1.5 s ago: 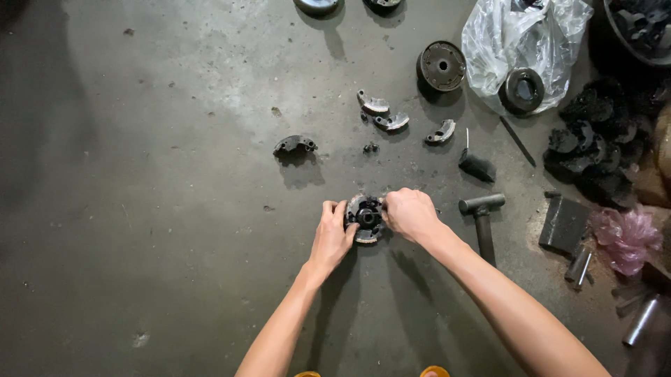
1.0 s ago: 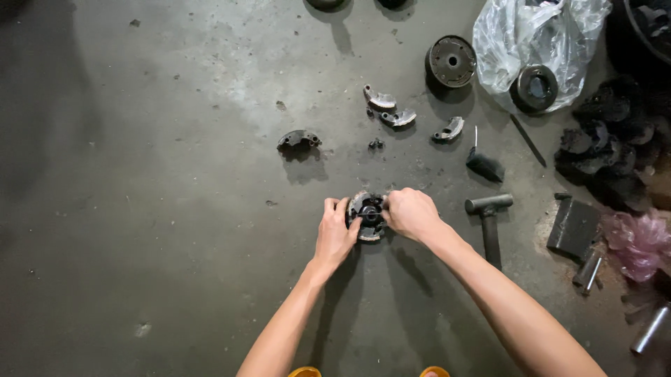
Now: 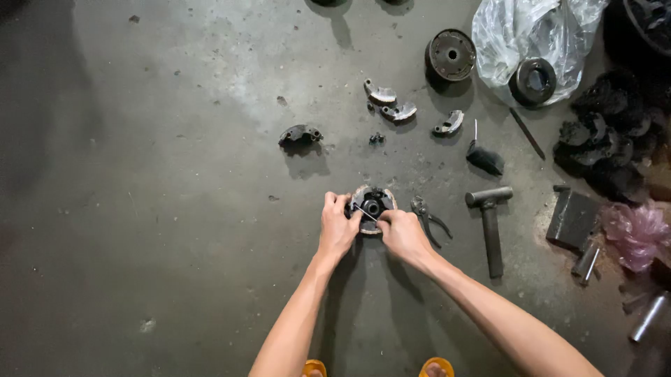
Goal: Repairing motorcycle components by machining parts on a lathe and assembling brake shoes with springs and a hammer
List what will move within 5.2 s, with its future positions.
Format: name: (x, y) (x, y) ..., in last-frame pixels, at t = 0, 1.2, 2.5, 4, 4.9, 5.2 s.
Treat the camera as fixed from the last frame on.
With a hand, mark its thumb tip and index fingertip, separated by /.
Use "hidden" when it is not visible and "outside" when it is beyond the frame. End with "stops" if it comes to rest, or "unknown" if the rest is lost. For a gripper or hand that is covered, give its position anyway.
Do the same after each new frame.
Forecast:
round clutch shoe assembly: (372, 208) (351, 222) (368, 206) (364, 210) stops
thin metal hook rod: (370, 216) hidden (371, 213) hidden (366, 223) (362, 227)
left hand: (360, 212)/(352, 200) (347, 248)/(351, 202) (360, 210)/(351, 196) (354, 225)/(337, 201) (355, 216)/(348, 196) (354, 217)/(346, 202)
right hand: (381, 225)/(377, 224) (398, 207)/(402, 210) (380, 223)/(374, 222) (388, 208)/(394, 215) (377, 224)/(377, 223) (371, 234)/(366, 231)

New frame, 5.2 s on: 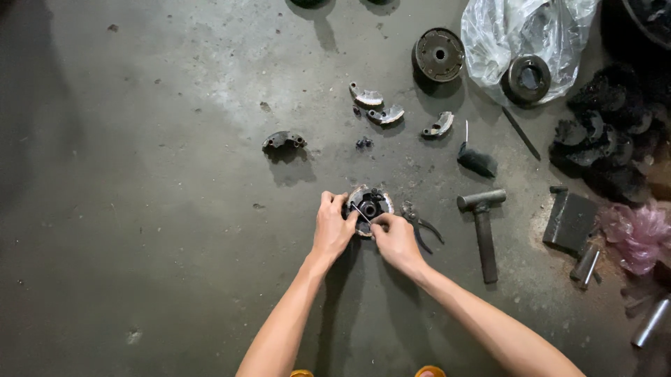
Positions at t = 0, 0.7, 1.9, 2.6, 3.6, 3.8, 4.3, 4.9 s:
round clutch shoe assembly: (368, 209) (360, 224) (363, 197) (355, 193) (350, 192) (352, 193) (341, 201) (358, 212)
thin metal hook rod: (365, 216) hidden (475, 192) stops
metal pliers: (418, 225) hidden (428, 207) (389, 198) (395, 194) (393, 192) (375, 196) (383, 222)
left hand: (357, 213)/(348, 198) (345, 204)/(341, 204) (371, 226)/(350, 176) (367, 215)/(342, 172) (359, 217)/(336, 175) (342, 223)/(350, 176) (355, 221)/(327, 178) (363, 237)/(348, 178)
right hand: (376, 230)/(370, 227) (355, 205)/(355, 207) (427, 211)/(427, 206) (389, 193)/(383, 193) (395, 186)/(385, 184) (390, 190)/(382, 190) (380, 188)/(374, 192) (384, 220)/(384, 220)

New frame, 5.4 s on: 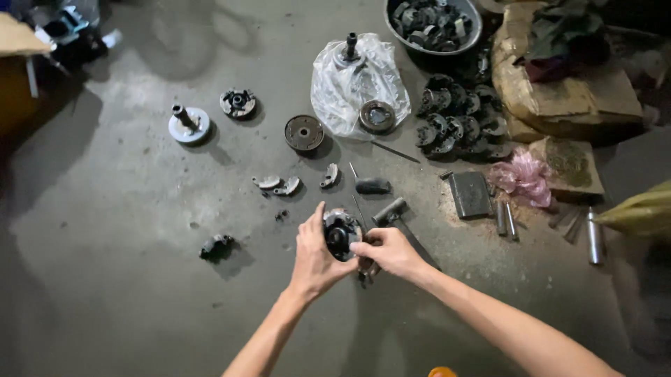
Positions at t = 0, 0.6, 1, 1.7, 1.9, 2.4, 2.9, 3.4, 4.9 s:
round clutch shoe assembly: (340, 236) (376, 86) (358, 61) stops
round clutch shoe assembly: (238, 103) (238, 103) (238, 103) (214, 62) (198, 128) (241, 223) (241, 223) (230, 232) (248, 211)
pick tool with black T-handle: (371, 185) (371, 185) (371, 185) (371, 185) (371, 185) (371, 185) (371, 185) (318, 182) (267, 241)
left hand: (355, 258)/(321, 200) (248, 282)/(213, 245) (240, 291)/(218, 243) (243, 277)/(229, 242) (244, 281)/(223, 237) (252, 267)/(238, 234) (270, 263)/(260, 218) (288, 257)/(268, 211) (284, 240)/(277, 198)
right hand: (353, 245)/(360, 249) (385, 97)/(379, 104) (304, 56)/(302, 63) (233, 88)/(243, 42) (241, 160)/(231, 110) (322, 193)/(316, 159) (368, 203)/(376, 195) (365, 195)/(366, 174) (302, 245)/(293, 235)

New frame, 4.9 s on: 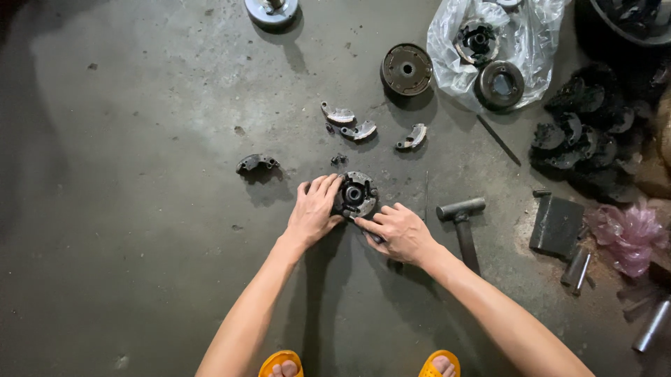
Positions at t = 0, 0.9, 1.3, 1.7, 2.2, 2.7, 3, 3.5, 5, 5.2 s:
round clutch shoe assembly: (354, 195) (350, 197) (349, 196) (351, 194) (344, 197) (349, 203) (335, 215) stops
pick tool with black T-handle: (375, 231) (365, 226) (370, 226) (374, 225) (380, 225) (383, 235) (393, 214) (402, 226) stops
dark round metal cup: (499, 84) (499, 84) (499, 84) (499, 84) (499, 84) (499, 84) (499, 84) (499, 84) (493, 115) (536, 93)
bunch of small dark springs: (339, 159) (339, 159) (339, 159) (339, 159) (339, 159) (339, 159) (339, 159) (312, 182) hidden hidden
left hand: (339, 222)/(339, 177) (342, 222)/(340, 180) (342, 222)/(340, 180) (342, 219)/(341, 177) (339, 218)/(336, 208) (339, 223)/(336, 229) (313, 228)/(316, 226) (289, 224)/(290, 218) (248, 231)/(251, 220) (247, 225)/(247, 217)
right hand: (367, 231)/(359, 220) (361, 227)/(357, 220) (362, 224)/(362, 217) (361, 220)/(358, 219) (374, 226)/(369, 218) (378, 235)/(375, 228) (376, 212)/(389, 194) (319, 182)/(314, 174) (463, 131)/(476, 130) (529, 89)/(525, 94)

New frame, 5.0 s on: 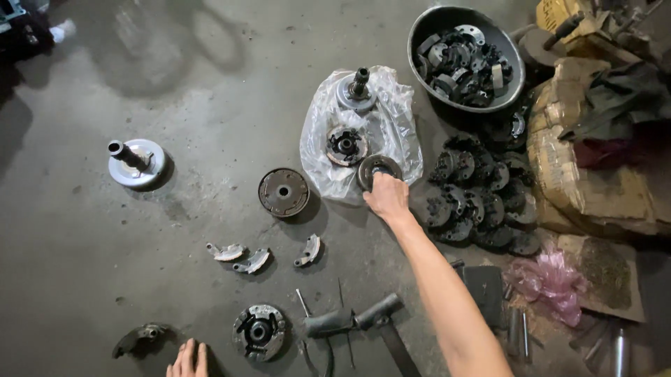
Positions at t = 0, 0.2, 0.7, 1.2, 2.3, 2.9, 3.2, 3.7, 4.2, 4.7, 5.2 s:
round clutch shoe assembly: (259, 331) (259, 331) (259, 331) (259, 331) (265, 279) (277, 274) (276, 271) stops
pick tool with black T-handle: (327, 323) (327, 323) (327, 323) (327, 323) (314, 271) (307, 293) (300, 289) (291, 281) (281, 276) (266, 281) (254, 286)
dark round metal cup: (380, 173) (399, 149) (375, 146) (355, 141) (335, 121) stops
left hand: (206, 354)/(204, 343) (204, 348)/(200, 340) (201, 344)/(189, 340) outside/(208, 344) (283, 301)/(246, 270) (270, 309)/(275, 251) (287, 295)/(262, 252) (290, 291)/(260, 254) (291, 281)/(292, 266) (292, 283)/(292, 267) (292, 276)/(286, 273)
right hand: (368, 189)/(380, 184) (398, 143)/(399, 146) (400, 151)/(403, 152) (380, 132)/(383, 129) (340, 273)/(329, 253) (323, 292)/(313, 274) (317, 283)/(310, 278) (314, 276)/(307, 272) (312, 269)/(309, 269) (312, 274)/(307, 270) (313, 272)/(302, 267)

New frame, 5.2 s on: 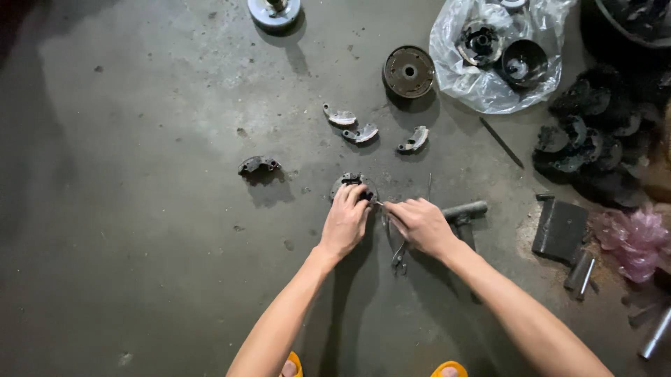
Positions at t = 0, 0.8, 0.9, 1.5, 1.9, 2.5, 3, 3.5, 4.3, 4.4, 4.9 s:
round clutch shoe assembly: (353, 195) (384, 207) (384, 207) (372, 208) (370, 208) (380, 222) (370, 218) (370, 211) (367, 235) stops
pick tool with black T-handle: (390, 209) (461, 212) (485, 206) (494, 237) stops
metal hammer: (465, 227) (465, 227) (465, 227) (515, 254) (458, 255) (443, 249) (489, 259) (454, 260) (489, 242) (492, 249) (506, 263)
curved brake shoe: hidden hidden hidden hidden hidden hidden hidden hidden (334, 216) (347, 218) (352, 192)
left hand: (370, 210)/(365, 204) (337, 205)/(335, 206) (330, 205)/(331, 204) (381, 240)/(366, 185) (382, 237)/(367, 181) (391, 225)/(375, 169) (373, 240)/(367, 195) (382, 233)/(360, 191) (354, 222)/(332, 194) (347, 221)/(334, 200) (357, 201)/(349, 196)
right hand: (394, 215)/(385, 206) (427, 202)/(436, 191) (443, 199)/(456, 179) (489, 273)/(498, 260) (409, 254)/(412, 224) (421, 252)/(423, 224) (477, 272)/(488, 246) (435, 280)/(441, 248) (470, 257)/(485, 233) (481, 264)/(495, 243) (446, 246)/(446, 232)

